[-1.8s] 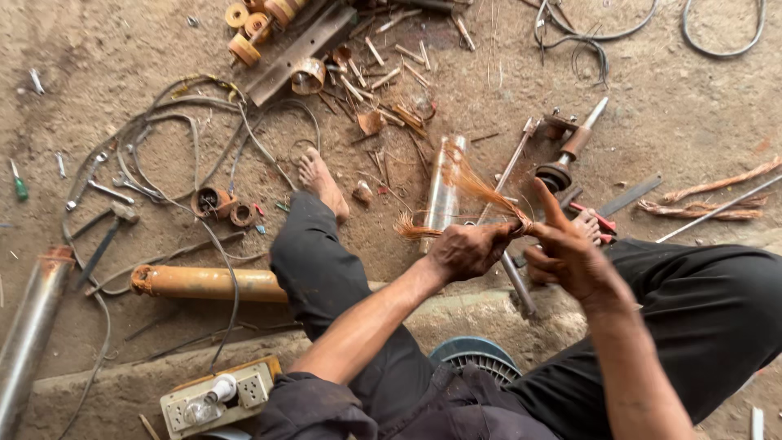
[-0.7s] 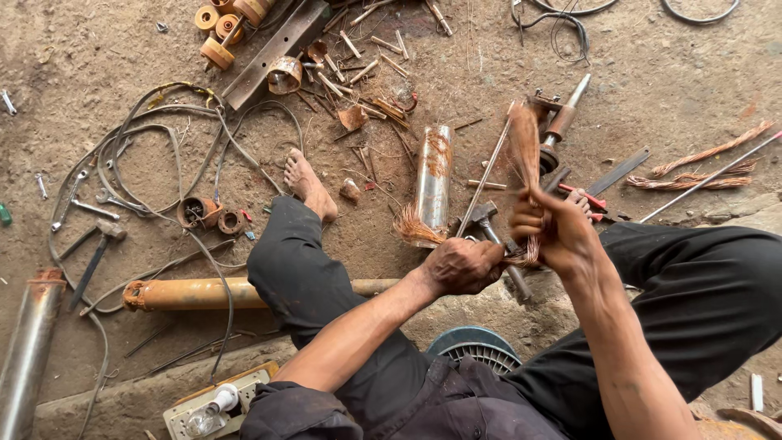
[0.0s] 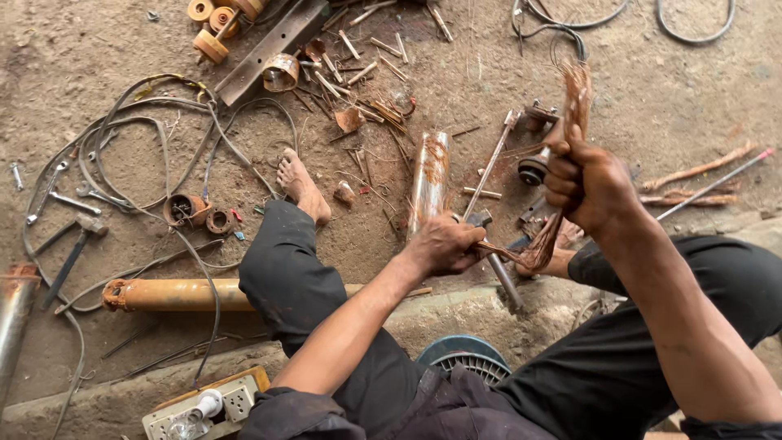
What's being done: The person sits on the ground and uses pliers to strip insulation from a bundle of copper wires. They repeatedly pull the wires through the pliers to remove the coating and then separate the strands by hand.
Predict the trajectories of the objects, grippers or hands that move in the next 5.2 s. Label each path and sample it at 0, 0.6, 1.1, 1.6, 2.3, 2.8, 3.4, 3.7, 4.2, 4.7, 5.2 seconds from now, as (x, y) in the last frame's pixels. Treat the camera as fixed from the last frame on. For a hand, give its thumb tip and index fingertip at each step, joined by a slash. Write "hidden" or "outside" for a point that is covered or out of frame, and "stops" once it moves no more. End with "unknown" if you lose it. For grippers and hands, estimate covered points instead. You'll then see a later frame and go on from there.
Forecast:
bundle of copper wires: (540, 251) (528, 254) (531, 242) (459, 171) (332, 142) (299, 145) (304, 171) (313, 174) (323, 149) (342, 153) (336, 158)
orange-handled cutting pliers: (594, 322) (594, 322) (594, 322) (594, 322) (594, 322) (594, 322) (594, 322) (594, 322) (575, 319) (549, 320) (504, 284)
left hand: (486, 251)/(463, 249) (457, 219)/(449, 234) (519, 289)/(505, 206) (429, 188)/(427, 193) (281, 101)/(311, 151) (265, 117)/(286, 155) (250, 131)/(267, 170) (257, 128)/(274, 173) (271, 102)/(293, 143) (308, 117)/(326, 159) (302, 130)/(323, 170)
right hand: (577, 133)/(565, 155) (586, 149)/(574, 181) (574, 143)/(561, 175) (516, 100)/(490, 133) (527, 237)/(523, 234) (486, 273)/(491, 267) (540, 238)/(538, 239) (584, 255)/(580, 254) (534, 333)/(538, 332) (536, 323)/(532, 324) (483, 326)/(476, 321)

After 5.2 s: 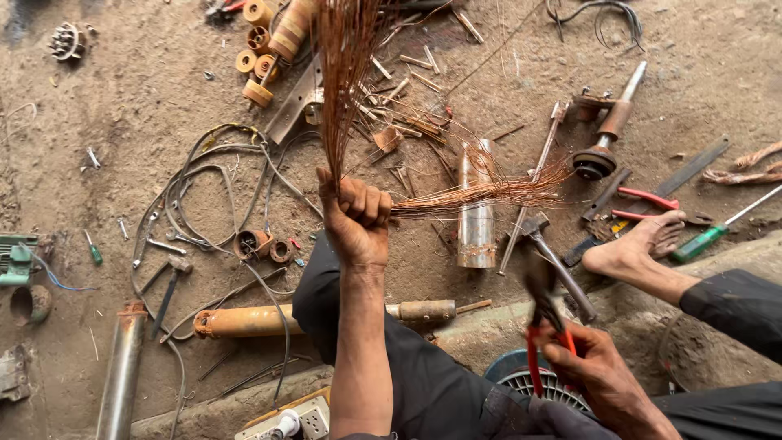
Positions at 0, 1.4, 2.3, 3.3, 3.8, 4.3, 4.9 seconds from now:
bundle of copper wires: (354, 199) (348, 202) (343, 203) (344, 197) (355, 174) (393, 190) (453, 193)
orange-handled cutting pliers: (546, 320) (504, 255) (527, 243) (622, 324) hidden hidden (618, 352)
left hand: (316, 180)/(345, 212) (307, 198)/(339, 230) (300, 203)/(331, 235) (302, 184)/(333, 219) (327, 172)/(347, 207) (338, 164)/(363, 193) (444, 208)/(435, 213)
right hand: (546, 348)/(539, 340) (525, 304)/(474, 236) (543, 262)/(504, 290) (627, 327)/(635, 325) (417, 215)/(413, 186) (492, 226)/(493, 241) (438, 277)/(438, 205)

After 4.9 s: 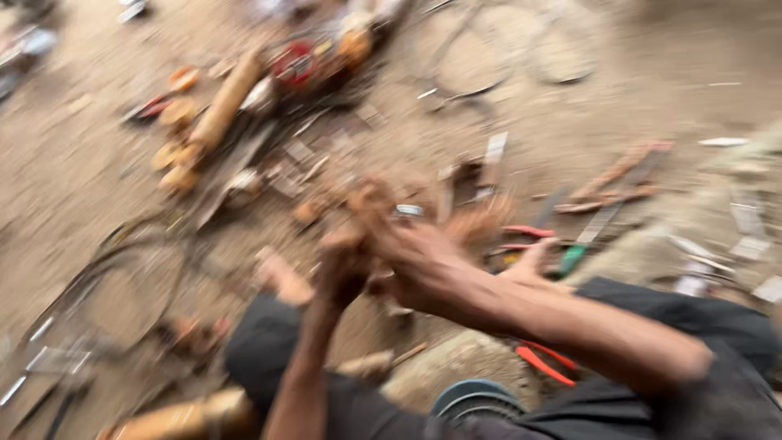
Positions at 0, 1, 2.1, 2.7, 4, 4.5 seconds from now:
bundle of copper wires: (379, 226) (361, 290) (436, 222) (434, 219) (329, 244) (390, 227)
left hand: (371, 245)/(363, 251) (342, 298)/(340, 290) (426, 254)/(430, 258) (427, 248)/(439, 248) (298, 224)/(312, 254) (392, 234)/(403, 246)
right hand: (374, 291)/(369, 230) (478, 281)/(469, 265) (453, 188)/(437, 180) (433, 227)/(420, 210) (462, 245)/(469, 267) (451, 203)/(432, 184)

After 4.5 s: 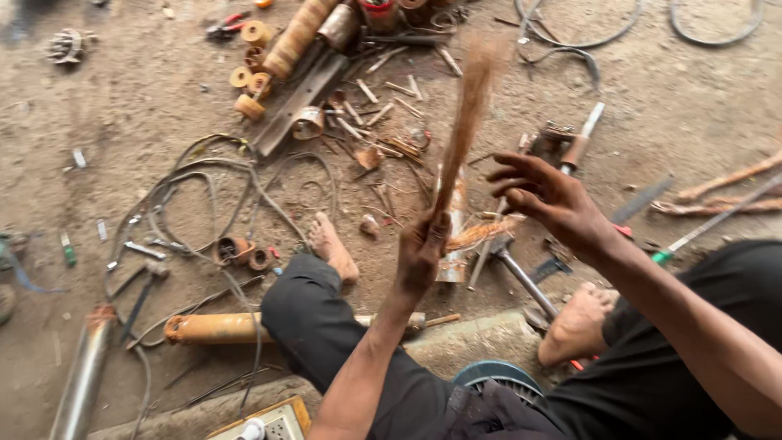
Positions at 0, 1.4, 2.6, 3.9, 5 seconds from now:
bundle of copper wires: (442, 208) (471, 208) (452, 203) (450, 207) (453, 209)
left hand: (443, 216)/(453, 228) (474, 221)/(468, 225) (461, 224)/(459, 222) (455, 225)/(454, 225) (460, 228)/(468, 218)
right hand: (511, 199)/(494, 170) (512, 181)/(505, 165) (513, 195)/(512, 172) (511, 201)/(504, 170) (530, 176)/(528, 169)

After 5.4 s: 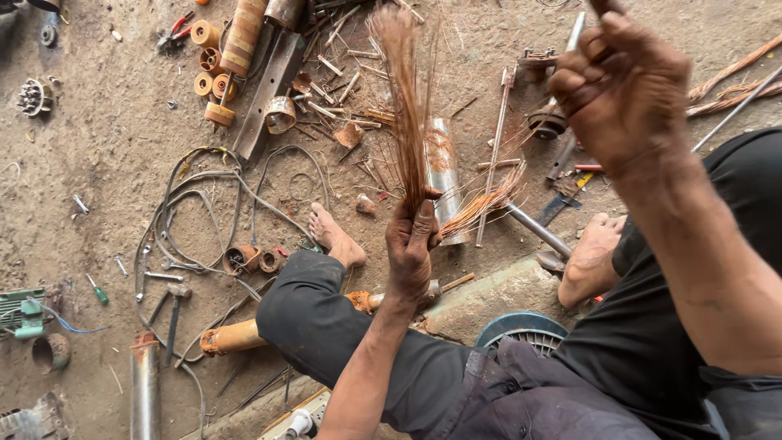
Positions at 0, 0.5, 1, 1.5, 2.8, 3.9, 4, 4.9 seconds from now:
bundle of copper wires: (415, 189) (414, 196) (411, 197) (411, 196) (399, 196) stops
left hand: (428, 206)/(437, 194) (426, 210)/(436, 199) (422, 210)/(429, 200) (426, 211)/(433, 196) (411, 208)/(422, 192) stops
right hand: (603, 26)/(602, 34) (571, 56)/(562, 26) (578, 53)/(564, 47) (617, 60)/(545, 37) (587, 77)/(566, 82) (476, 173)/(454, 142) (478, 171)/(454, 144) (478, 171)/(454, 149)

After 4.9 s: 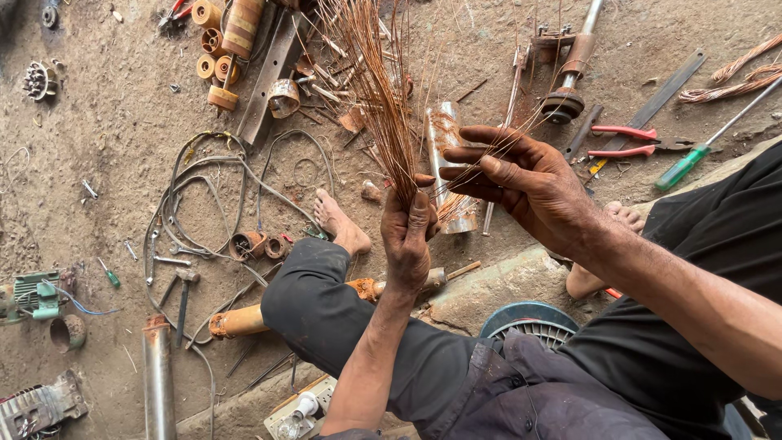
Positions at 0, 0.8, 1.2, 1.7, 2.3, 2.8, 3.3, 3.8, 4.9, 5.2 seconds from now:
bundle of copper wires: (406, 181) (422, 183) (438, 183) (441, 182) (434, 182) stops
left hand: (421, 199)/(427, 183) (441, 204)/(447, 189) (456, 206)/(457, 188) (455, 207)/(455, 184) (444, 207)/(443, 190) stops
right hand: (490, 159)/(466, 133) (468, 191)/(458, 135) (465, 182)/(459, 157) (472, 175)/(464, 165) (472, 176)/(459, 167) (470, 179)/(460, 170) stops

